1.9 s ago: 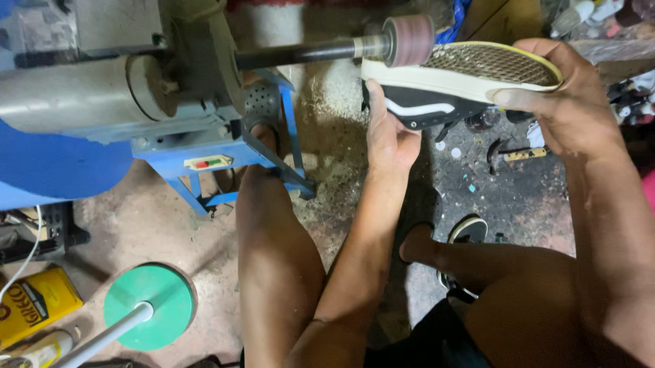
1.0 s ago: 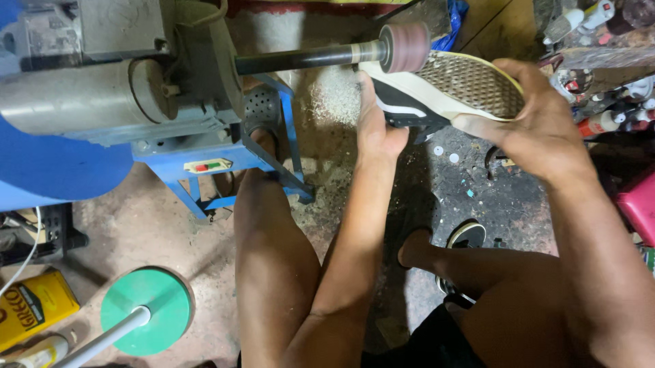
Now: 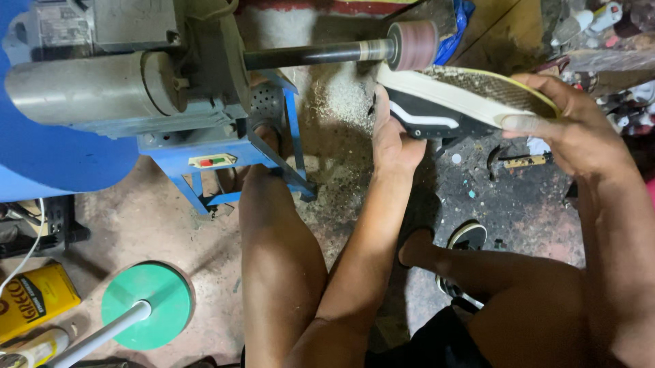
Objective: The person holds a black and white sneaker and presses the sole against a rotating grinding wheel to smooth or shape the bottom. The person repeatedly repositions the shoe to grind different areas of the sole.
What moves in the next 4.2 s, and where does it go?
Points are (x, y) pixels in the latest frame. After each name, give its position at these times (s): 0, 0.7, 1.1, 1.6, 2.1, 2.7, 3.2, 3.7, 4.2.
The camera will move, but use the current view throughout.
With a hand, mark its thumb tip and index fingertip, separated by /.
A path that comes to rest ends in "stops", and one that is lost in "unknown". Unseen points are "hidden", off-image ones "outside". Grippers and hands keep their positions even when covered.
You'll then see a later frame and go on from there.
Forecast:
black and white sneaker: (464, 101) (472, 98) (440, 112) (430, 104) (440, 112) (439, 104) (461, 118) (464, 100) (467, 94)
left hand: (376, 90)/(401, 78) (380, 90)/(404, 78) (373, 81)/(396, 72) (373, 68)/(388, 62) (381, 81)/(398, 75) (384, 95)/(397, 82) (392, 109)/(392, 89) (404, 94)/(392, 72) (407, 90)/(389, 63)
right hand: (503, 133)/(507, 88) (517, 128)/(521, 78) (480, 124)/(472, 120) (461, 114)/(454, 100) (479, 135)/(486, 108) (463, 154)/(488, 89) (497, 159)/(505, 88) (496, 139)/(514, 72) (500, 126)/(519, 67)

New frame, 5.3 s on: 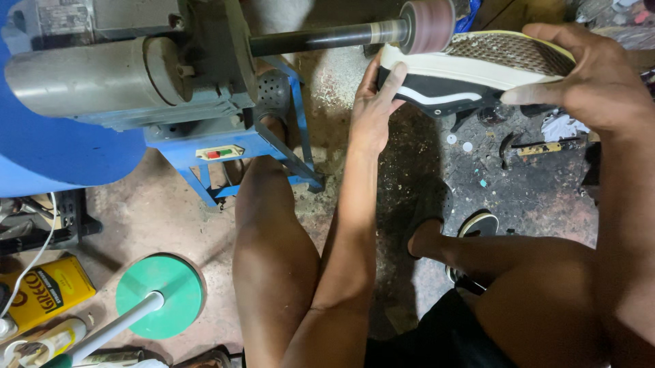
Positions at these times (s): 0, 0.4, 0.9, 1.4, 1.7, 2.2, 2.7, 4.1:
black and white sneaker: (473, 70) (457, 66) (456, 69) (466, 68) (456, 82) (439, 72) (467, 73) (454, 71)
left hand: (401, 72)/(387, 50) (383, 69)/(374, 52) (380, 70)/(375, 55) (387, 71)/(383, 55) (384, 72)/(378, 59) (363, 66)/(359, 61) (384, 68)/(383, 56) (371, 65)/(371, 56)
right hand: (505, 102)/(531, 32) (491, 100)/(514, 31) (486, 102)/(516, 29) (499, 97)/(519, 29) (488, 114)/(515, 43) (466, 100)/(495, 34) (497, 102)/(528, 33) (474, 105)/(511, 30)

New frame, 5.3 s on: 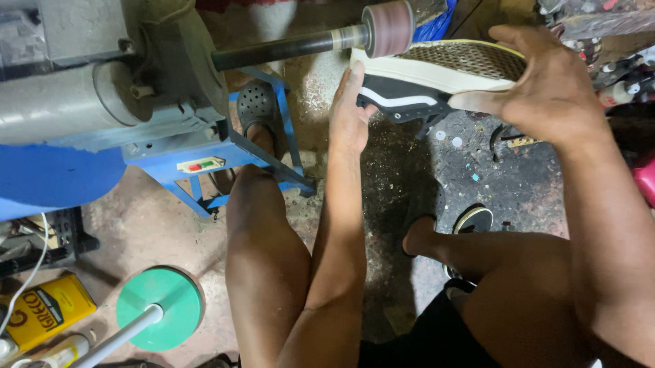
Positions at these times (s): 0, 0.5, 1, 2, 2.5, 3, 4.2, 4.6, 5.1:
black and white sneaker: (438, 78) (440, 74) (455, 72) (442, 78) (429, 93) (385, 82) (376, 74) stops
left hand: (354, 67)/(361, 56) (353, 66)/(363, 52) (364, 70)/(367, 53) (391, 77)/(371, 52) (401, 88)/(383, 68) (394, 93)/(352, 62) (385, 72)/(343, 54) (386, 74)/(342, 52) (386, 77)/(342, 55)
right hand: (453, 110)/(499, 29) (457, 111)/(509, 26) (477, 114)/(523, 26) (469, 110)/(497, 38) (452, 109)/(463, 57) (373, 94)/(401, 57) (370, 87)/(389, 52) (371, 86)/(386, 57) (359, 86)/(367, 78)

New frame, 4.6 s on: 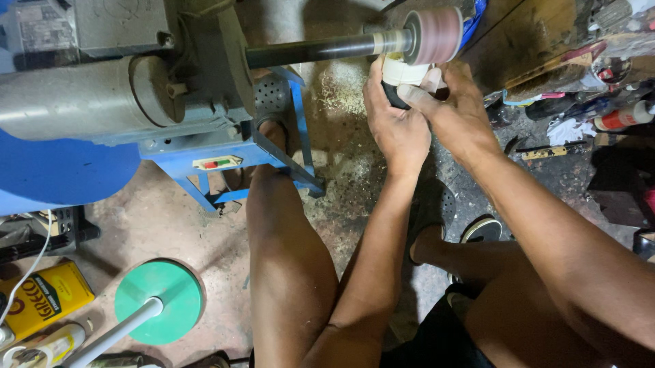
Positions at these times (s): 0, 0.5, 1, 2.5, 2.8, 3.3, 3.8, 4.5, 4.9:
black and white sneaker: (411, 80) (409, 82) (413, 86) (388, 83) (390, 83) (388, 85) (389, 82) (398, 89) (399, 85)
left hand: (424, 83)/(380, 56) (424, 87)/(381, 60) (390, 101)/(375, 79) (365, 91)/(388, 81) (366, 90)/(390, 78) (365, 95)/(393, 80) (366, 93)/(393, 77) (366, 94)/(391, 79) (368, 87)/(393, 74)
right hand: (406, 94)/(423, 64) (392, 92)/(398, 84) (404, 80)/(417, 60) (382, 84)/(418, 48) (381, 87)/(415, 51) (378, 87)/(418, 62) (377, 88)/(417, 57) (393, 92)/(425, 61) (391, 87)/(423, 68)

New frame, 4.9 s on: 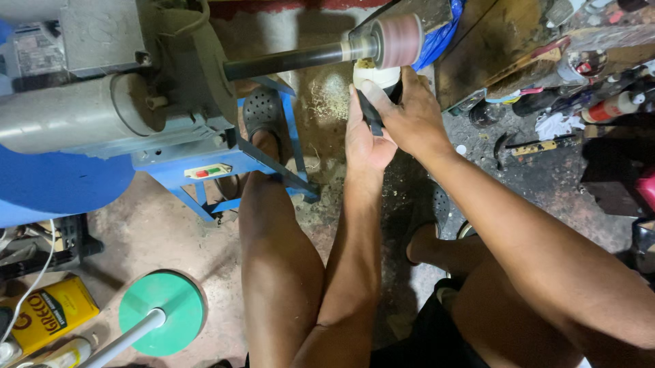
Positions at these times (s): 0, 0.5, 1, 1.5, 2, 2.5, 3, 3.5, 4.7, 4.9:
black and white sneaker: (378, 87) (379, 88) (378, 89) (378, 88) (380, 86) (381, 86) (380, 89) (379, 102) (366, 197) (358, 200)
left hand: (350, 91)/(374, 78) (354, 91)/(380, 75) (352, 91)/(378, 75) (351, 89)/(379, 73) (354, 86)/(378, 72) (355, 89)/(375, 77) (353, 92)/(381, 75) (352, 107)/(375, 96) (322, 208)/(351, 203) (314, 208)/(345, 201)
right hand: (366, 88)/(398, 70) (368, 89)/(399, 71) (367, 90)/(400, 69) (370, 88)/(406, 62) (371, 85)/(406, 63) (373, 86)/(407, 62) (371, 95)/(403, 67) (379, 120)/(398, 91) (380, 212)/(367, 197) (382, 219)/(366, 195)

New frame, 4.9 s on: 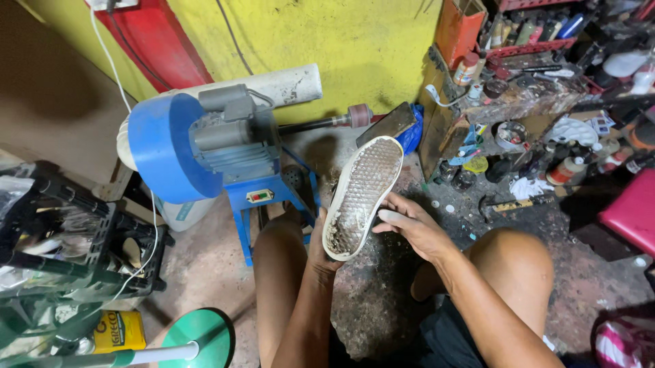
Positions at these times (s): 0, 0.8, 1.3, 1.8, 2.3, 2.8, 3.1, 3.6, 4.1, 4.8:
black and white sneaker: (361, 198) (375, 195) (375, 174) (368, 153) (373, 135) (375, 114) (380, 108) stops
left hand: (322, 208)/(350, 202) (355, 193)/(374, 186) (364, 169)/(374, 164) (361, 152)/(371, 143) (366, 137)/(372, 127) (367, 114)/(376, 104) (368, 108)/(380, 98) stops
right hand: (383, 212)/(368, 193) (380, 200)/(382, 188) (376, 169)/(376, 170) (371, 147)/(371, 141) (374, 130)/(378, 123) (376, 112)/(386, 98) (376, 106)/(388, 94) stops

